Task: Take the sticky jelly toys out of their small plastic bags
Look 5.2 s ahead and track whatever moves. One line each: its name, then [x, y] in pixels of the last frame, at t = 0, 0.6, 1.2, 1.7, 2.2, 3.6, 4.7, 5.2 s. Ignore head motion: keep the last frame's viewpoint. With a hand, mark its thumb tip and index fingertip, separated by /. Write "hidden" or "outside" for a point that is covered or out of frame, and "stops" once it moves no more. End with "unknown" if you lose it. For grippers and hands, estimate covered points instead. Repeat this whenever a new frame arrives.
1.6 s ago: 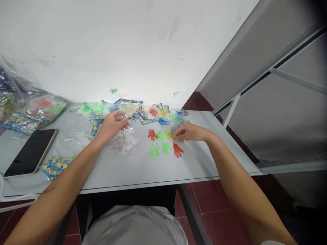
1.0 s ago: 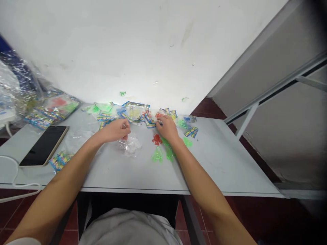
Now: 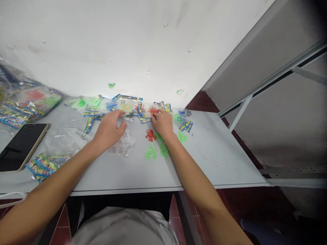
red sticky jelly hand toy: [153, 111] [151, 113] [138, 119] [127, 118] [132, 132] [130, 123] [132, 133] [136, 133]
small clear bag with blue printed header: [148, 116] [145, 118] [133, 118] [132, 110] [136, 132] [126, 129] [129, 140] [134, 138]
left hand: [124, 122]/[125, 115] [125, 122]/[126, 115] [126, 113]/[129, 117] [126, 115]/[122, 115] [134, 121]/[132, 121] [129, 114]/[130, 121] [137, 121]/[138, 128] [137, 127]/[139, 135]
right hand: [153, 117]/[152, 118] [146, 119]/[144, 122] [149, 110]/[152, 115] [167, 103]/[166, 106] [137, 127]/[138, 115] [137, 123]/[139, 116] [137, 125]/[135, 122] [141, 125]/[137, 127]

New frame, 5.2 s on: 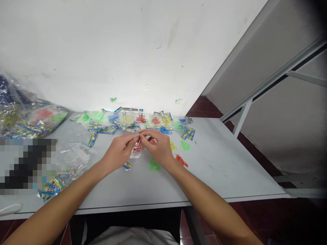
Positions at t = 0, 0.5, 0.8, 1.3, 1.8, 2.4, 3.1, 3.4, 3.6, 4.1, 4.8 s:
red sticky jelly hand toy: [137, 145] [138, 145] [142, 145] [133, 148] [132, 148] [133, 147] [131, 147] [131, 148] [131, 148] [128, 145] [130, 145]
small clear bag with blue printed header: [134, 153] [135, 152] [139, 157] [130, 157] [130, 157] [129, 155] [127, 156] [126, 155] stops
left hand: [138, 138]/[141, 146] [139, 138]/[138, 148] [139, 139]/[137, 149] [139, 136]/[139, 139] [137, 135]/[134, 146] [135, 133]/[131, 145] [135, 133]/[131, 146] [136, 134]/[128, 146] [135, 135]/[127, 146] [133, 131]/[130, 143] [133, 130]/[126, 144]
right hand: [142, 137]/[138, 138] [143, 134]/[140, 136] [146, 132]/[143, 134] [141, 136]/[139, 138] [141, 139]/[143, 142] [141, 138]/[143, 145] [138, 137]/[139, 143] [139, 137]/[141, 143] [140, 139]/[139, 142] [135, 142]/[135, 142] [140, 138]/[140, 141]

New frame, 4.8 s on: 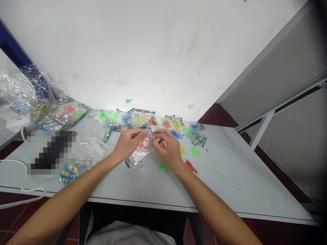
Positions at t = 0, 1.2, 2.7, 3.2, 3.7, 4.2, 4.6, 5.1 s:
red sticky jelly hand toy: [144, 144] [142, 145] [140, 136] [141, 138] [142, 139] [142, 143] [143, 145] [144, 147]
small clear bag with blue printed header: [139, 152] [137, 153] [137, 145] [137, 147] [138, 148] [138, 149] [138, 151] [138, 153]

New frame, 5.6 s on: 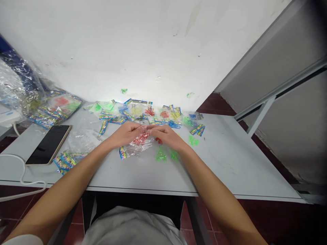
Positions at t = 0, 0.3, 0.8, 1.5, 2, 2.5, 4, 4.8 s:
red sticky jelly hand toy: [141, 138] [141, 138] [141, 140] [141, 142] [142, 141] [150, 132] [150, 129] [144, 128]
small clear bag with blue printed header: [135, 144] [135, 145] [134, 146] [132, 147] [133, 146] [133, 144] [79, 159] [71, 156]
clear inner plastic wrapper: hidden hidden hidden hidden hidden [148, 132] [149, 129] [143, 129]
left hand: [148, 127]/[137, 138] [147, 123]/[138, 137] [147, 125]/[135, 135] [148, 131]/[141, 139] [147, 130]/[140, 138] [146, 126]/[134, 134] [79, 135]/[76, 123] [145, 129]/[145, 121]
right hand: [148, 132]/[145, 138] [146, 137]/[146, 141] [152, 130]/[152, 138] [154, 138]/[148, 140] [151, 136]/[150, 141] [157, 127]/[155, 130] [156, 125]/[159, 125] [149, 126]/[152, 126]

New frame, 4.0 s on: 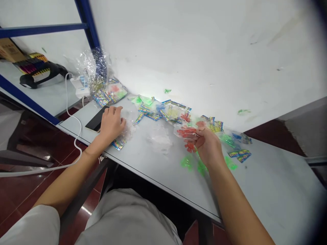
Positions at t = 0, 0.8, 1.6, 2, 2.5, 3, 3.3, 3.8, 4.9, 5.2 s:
red sticky jelly hand toy: [187, 133] [181, 130] [179, 129] [179, 129] [177, 130] [176, 130] [176, 129] [179, 130] [175, 130] [175, 132]
clear inner plastic wrapper: [185, 133] [180, 130] [178, 130] [178, 129] [176, 131] [175, 131] [176, 130] [178, 131] [174, 131] [175, 133]
left hand: [123, 118]/[124, 108] [182, 131]/[183, 124] [182, 122]/[178, 124] [182, 121]/[177, 124] [180, 121]/[173, 126] [178, 118]/[171, 126] [178, 116]/[171, 125] [182, 114]/[176, 126] [183, 121]/[181, 125] [184, 122]/[181, 126]
right hand: [196, 131]/[197, 132] [188, 130]/[189, 130] [189, 129]/[189, 130] [187, 130]/[187, 126] [184, 131]/[184, 127] [182, 132]/[182, 129] [182, 133]/[184, 130] [182, 133]/[181, 125] [183, 132]/[180, 128] [184, 132]/[181, 130]

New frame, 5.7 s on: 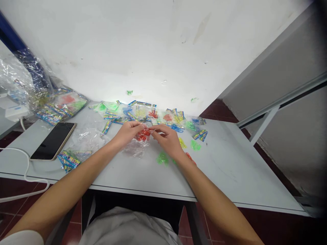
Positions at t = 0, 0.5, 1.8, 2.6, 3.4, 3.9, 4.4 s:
red sticky jelly hand toy: [144, 135] [143, 134] [140, 130] [154, 138] [210, 163] [210, 168] [205, 165]
clear inner plastic wrapper: [143, 135] [143, 135] [140, 127] [136, 120] [137, 122] [135, 124] [132, 123]
left hand: [149, 125]/[149, 129] [147, 125]/[146, 128] [137, 117]/[140, 120] [128, 112]/[133, 113] [136, 116]/[136, 117] stops
right hand: [151, 131]/[148, 130] [151, 133]/[146, 132] [146, 138]/[142, 136] [153, 131]/[150, 130] [219, 163]/[212, 162] [212, 163]/[207, 165] [205, 155]/[204, 154]

